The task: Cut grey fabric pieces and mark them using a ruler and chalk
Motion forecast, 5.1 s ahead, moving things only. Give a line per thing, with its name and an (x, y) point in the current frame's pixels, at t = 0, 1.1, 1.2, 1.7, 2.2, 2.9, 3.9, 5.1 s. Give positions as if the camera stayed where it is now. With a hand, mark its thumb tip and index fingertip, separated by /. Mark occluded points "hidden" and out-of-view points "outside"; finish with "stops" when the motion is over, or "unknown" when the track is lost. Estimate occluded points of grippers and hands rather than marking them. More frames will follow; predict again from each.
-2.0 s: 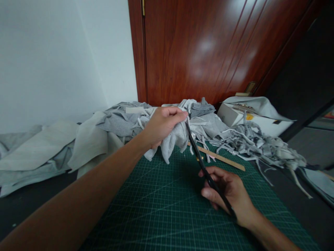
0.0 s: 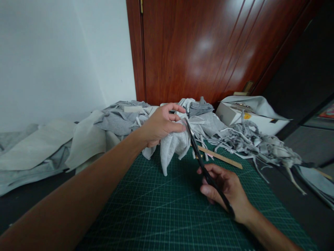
black scissors: (203, 167) (202, 167) (202, 167) (201, 166) (204, 161) (228, 147) (218, 150) (215, 152)
small light grey fabric piece: (172, 145) (171, 147) (171, 147) (171, 148) (171, 150) (200, 167) (206, 177) (192, 160)
left hand: (188, 131)/(185, 113) (187, 134)/(186, 116) (186, 135)/(186, 117) (187, 136)/(187, 117) (189, 138)/(188, 119) (198, 172)/(203, 157) (214, 162)/(207, 155) (192, 136)/(188, 142)
right hand: (196, 189)/(198, 176) (193, 192)/(198, 178) (194, 193)/(198, 178) (192, 190)/(198, 179) (194, 182)/(200, 174) (211, 165)/(216, 155) (208, 170)/(211, 158) (206, 172)/(209, 161)

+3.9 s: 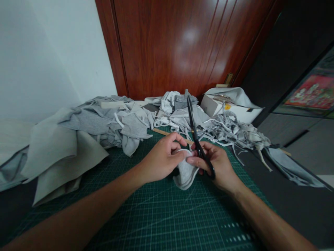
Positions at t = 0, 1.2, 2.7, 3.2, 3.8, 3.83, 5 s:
black scissors: (197, 142) (194, 144) (193, 144) (195, 143) (198, 142) (198, 142) (186, 154)
small light grey fabric piece: (185, 169) (172, 154) (169, 163) (170, 156) (170, 157) (170, 157) (156, 137)
left hand: (192, 154)/(187, 148) (171, 130)/(168, 136) (171, 158)/(171, 149) (179, 144)/(175, 142) (178, 162)/(178, 154) (178, 162)/(178, 154) (170, 137)/(162, 123)
right hand: (186, 162)/(192, 150) (185, 165)/(189, 154) (184, 170)/(187, 154) (186, 166)/(189, 151) (187, 163)/(191, 148) (187, 163)/(191, 148) (184, 174)/(183, 165)

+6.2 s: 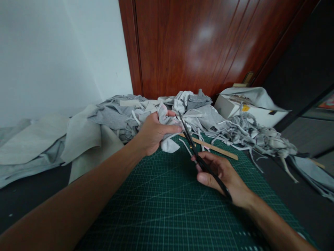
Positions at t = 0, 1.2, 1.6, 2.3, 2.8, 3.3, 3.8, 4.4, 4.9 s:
small light grey fabric piece: (169, 131) (168, 131) (166, 130) (163, 126) (164, 126) (162, 126) (162, 126) (164, 128) (166, 129)
left hand: (185, 130)/(175, 115) (183, 129)/(174, 115) (180, 126)/(171, 113) (174, 120)/(163, 108) (173, 118)/(162, 105) (169, 119)/(161, 104) (170, 118)/(160, 103) (171, 120)/(162, 105) (174, 122)/(164, 106)
right hand: (193, 179)/(193, 166) (191, 182)/(197, 169) (191, 184)/(196, 171) (190, 184)/(196, 172) (191, 183)/(196, 173) (189, 185)/(195, 174) (188, 185)/(195, 175) (189, 187)/(195, 175) (189, 187)/(195, 174)

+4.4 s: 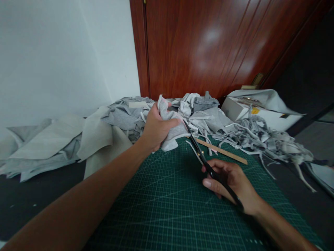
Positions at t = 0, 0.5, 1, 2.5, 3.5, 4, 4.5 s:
small light grey fabric piece: (173, 129) (175, 130) (175, 131) (177, 134) stops
left hand: (181, 122)/(171, 106) (183, 124)/(173, 108) (184, 124)/(174, 108) (188, 130)/(176, 112) (188, 130)/(178, 112) (178, 121)/(174, 108) (185, 125)/(174, 109)

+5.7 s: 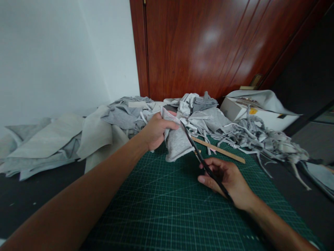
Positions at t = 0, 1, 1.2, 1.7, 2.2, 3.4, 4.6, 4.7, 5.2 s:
left hand: (181, 128)/(177, 114) (186, 131)/(180, 119) (186, 132)/(181, 119) (186, 132)/(182, 120) (186, 130)/(185, 122) (189, 130)/(185, 124) (189, 130)/(186, 127) (189, 130)/(186, 127) (190, 131)/(185, 129)

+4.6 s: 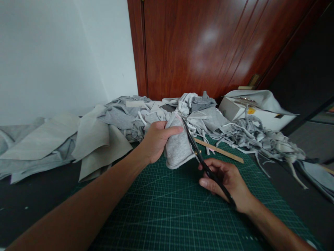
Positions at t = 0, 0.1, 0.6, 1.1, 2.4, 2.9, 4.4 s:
left hand: (188, 130)/(185, 127) (188, 130)/(185, 127) (189, 131)/(184, 130) (189, 131)/(185, 128) (184, 124)/(178, 124) (186, 127)/(180, 125) (191, 134)/(186, 132)

